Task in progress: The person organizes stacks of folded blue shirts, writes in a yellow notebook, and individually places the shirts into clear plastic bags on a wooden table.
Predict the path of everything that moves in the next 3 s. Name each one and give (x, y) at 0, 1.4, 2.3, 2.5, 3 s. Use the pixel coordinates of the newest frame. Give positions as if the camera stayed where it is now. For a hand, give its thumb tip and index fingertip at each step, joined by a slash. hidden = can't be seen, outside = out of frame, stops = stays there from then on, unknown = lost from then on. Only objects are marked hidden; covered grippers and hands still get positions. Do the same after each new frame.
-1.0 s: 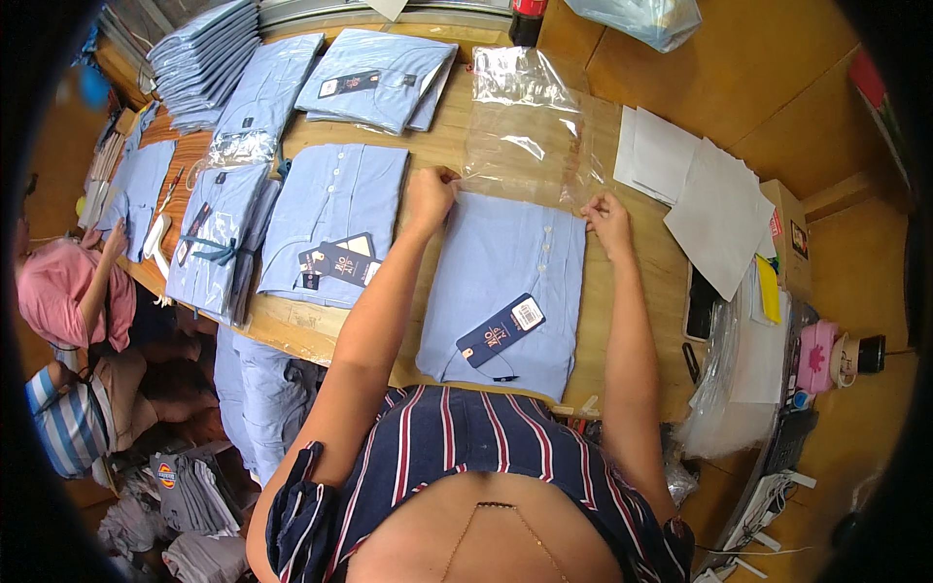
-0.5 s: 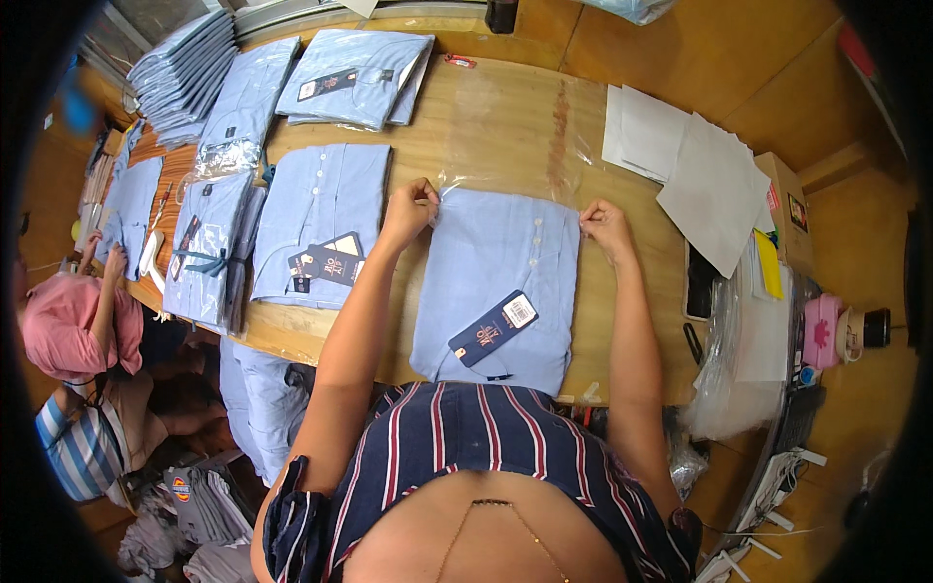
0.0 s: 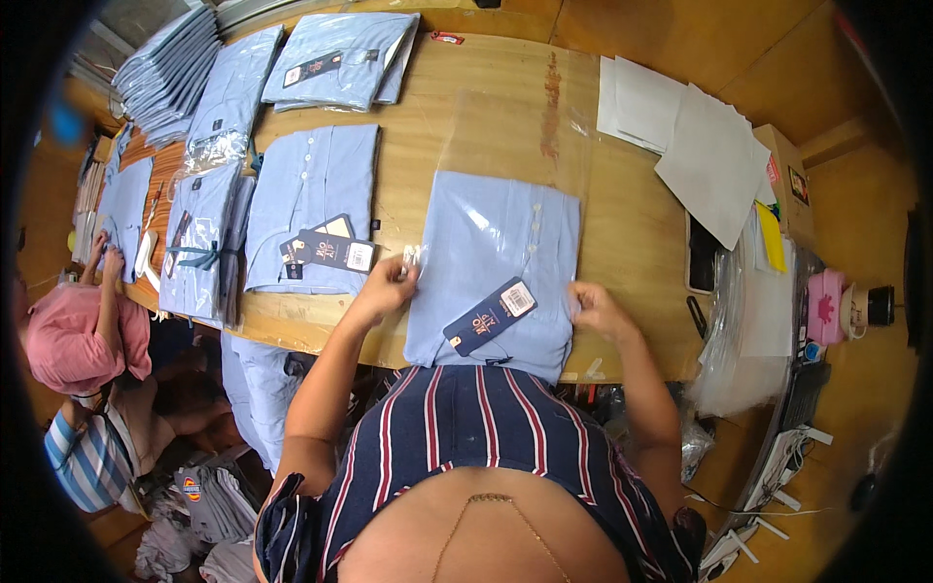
folded blue shirt with navy tag: (494, 273) (508, 266) (507, 260) (549, 286) (592, 274)
clear plastic bag: (506, 201) (509, 271) (506, 267) (545, 285) (597, 226)
left hand: (414, 284)/(415, 281) (556, 240)/(567, 236) (574, 299)/(591, 283) (608, 298)/(611, 268) (557, 32)/(549, 16)
right hand: (570, 319)/(575, 311) (565, 336)/(561, 311) (566, 343)/(554, 314) (578, 371)/(591, 345) (728, 201)/(742, 168)

